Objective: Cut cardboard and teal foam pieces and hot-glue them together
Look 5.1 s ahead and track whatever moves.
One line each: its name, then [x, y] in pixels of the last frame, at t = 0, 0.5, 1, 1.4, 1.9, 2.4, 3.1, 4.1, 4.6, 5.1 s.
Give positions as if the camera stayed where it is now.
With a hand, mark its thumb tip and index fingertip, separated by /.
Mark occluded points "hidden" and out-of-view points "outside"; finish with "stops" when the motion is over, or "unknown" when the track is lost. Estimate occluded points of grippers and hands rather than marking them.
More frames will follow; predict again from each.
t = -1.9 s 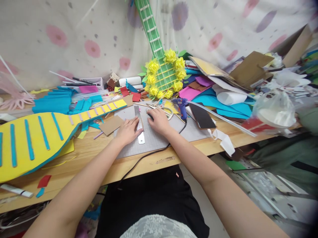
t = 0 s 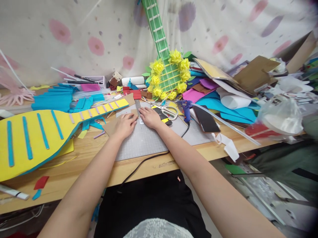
black and yellow utility knife: [163, 117] [163, 117] [163, 117] [163, 117] [163, 117] [163, 117] [163, 117] [163, 117] [163, 117] [155, 108]
left hand: [135, 122]/[137, 117] [135, 122]/[137, 117] [135, 122]/[137, 117] [135, 122]/[137, 117] [129, 120]/[131, 106] [136, 116]/[135, 107] [137, 115]/[141, 112] [139, 114]/[141, 112] [141, 118]/[141, 113] [141, 118]/[140, 114]

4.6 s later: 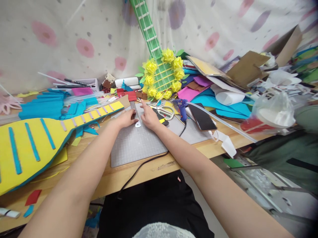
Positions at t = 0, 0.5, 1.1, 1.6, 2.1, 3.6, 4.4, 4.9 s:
black and yellow utility knife: [161, 119] [150, 110] [147, 121] [146, 121] [146, 121] [148, 130] [151, 137] [150, 121]
right hand: [144, 113]/[142, 100] [151, 113]/[151, 108] [139, 115]/[140, 114] unknown

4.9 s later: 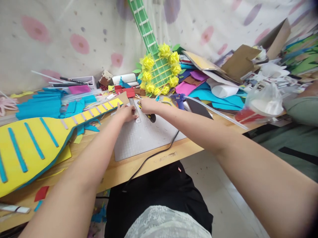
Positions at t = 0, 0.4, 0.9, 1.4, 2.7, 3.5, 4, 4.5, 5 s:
metal ruler: [135, 110] [135, 110] [135, 110] [135, 110] [131, 111] [129, 104] stops
black and yellow utility knife: [150, 116] [145, 118] [145, 120] [150, 130] [154, 109] [155, 106] [158, 115] stops
left hand: [138, 116]/[135, 111] [138, 116]/[135, 111] [138, 116]/[136, 111] [138, 116]/[135, 112] [130, 118]/[132, 109] [142, 116]/[131, 109] [142, 115]/[133, 108] [142, 116]/[135, 99] [141, 117]/[134, 100]
right hand: [144, 109]/[142, 108] [140, 114]/[140, 111] [139, 116]/[139, 113] [144, 121]/[142, 118] [152, 106]/[150, 103] [147, 110]/[147, 105] [145, 112]/[143, 112] [146, 108]/[142, 105] [141, 114]/[139, 108]

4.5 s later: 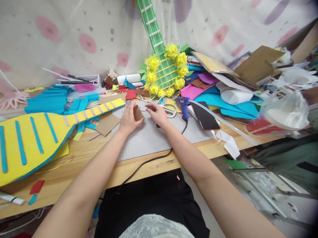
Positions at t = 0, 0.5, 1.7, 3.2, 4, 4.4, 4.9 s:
blue hot glue gun: [184, 104] [184, 104] [184, 104] [189, 96] [182, 88] [155, 109] [152, 109]
small brown cardboard piece: [138, 114] [137, 114] [138, 117] [135, 120] stops
left hand: [142, 117]/[136, 100] [141, 119]/[135, 100] [142, 123]/[138, 103] [133, 118]/[136, 110] [137, 122]/[138, 112] [132, 119]/[134, 114] [133, 120]/[135, 116]
right hand: [147, 110]/[143, 107] [141, 115]/[140, 110] [144, 114]/[141, 109] [186, 100]/[187, 102] [175, 95]/[176, 98] [153, 113]/[158, 116] [150, 114]/[156, 116]

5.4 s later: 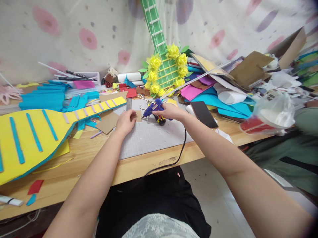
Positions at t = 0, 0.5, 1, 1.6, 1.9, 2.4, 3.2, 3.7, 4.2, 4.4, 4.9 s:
blue hot glue gun: [155, 108] [154, 107] [154, 107] [154, 107] [154, 107] [154, 107] [154, 107] [158, 101] [181, 100] [180, 100] [184, 102]
left hand: [135, 119]/[136, 115] [135, 119]/[137, 115] [135, 119]/[137, 114] [135, 119]/[137, 114] [135, 119]/[137, 114] [135, 119]/[137, 114] [135, 119]/[137, 114] [136, 117]/[136, 112] [141, 122]/[136, 108] [141, 119]/[133, 103] [139, 116]/[129, 103]
right hand: [152, 112]/[158, 115] [152, 112]/[158, 114] [152, 112]/[158, 114] [152, 112]/[158, 114] [152, 111]/[158, 114] [152, 111]/[158, 114] [152, 112]/[158, 114] [155, 106]/[159, 109] [178, 103]/[181, 102] [177, 104]/[181, 103] [178, 110]/[186, 107]

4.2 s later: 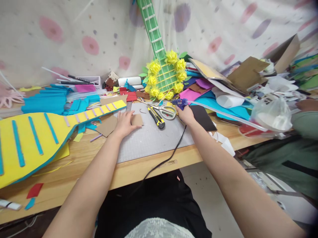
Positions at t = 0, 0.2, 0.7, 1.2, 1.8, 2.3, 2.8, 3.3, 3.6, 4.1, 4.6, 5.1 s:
blue hot glue gun: [180, 104] [179, 104] [183, 106] [184, 110] stops
small brown cardboard piece: [137, 120] [136, 116] [135, 114] [136, 113] [137, 115] [137, 115] [140, 118] [139, 116] [138, 116] [139, 116] [140, 117] [139, 119]
left hand: [141, 125]/[136, 112] [141, 122]/[133, 107] [139, 120]/[129, 106] [139, 119]/[130, 106] [141, 120]/[132, 107] [142, 121]/[132, 109] [143, 123]/[134, 110] [142, 122]/[133, 111] [142, 121]/[133, 111] [143, 123]/[134, 111] [143, 124]/[135, 112] [143, 125]/[137, 112]
right hand: [177, 107]/[180, 106] [176, 108]/[180, 106] [178, 114]/[185, 110] [143, 114]/[142, 115] [141, 112]/[144, 116] [142, 112]/[144, 112] [143, 108]/[146, 108] [142, 109]/[144, 109] [141, 114]/[143, 110] [141, 112]/[144, 108] [143, 113]/[146, 109] [148, 112]/[149, 110]

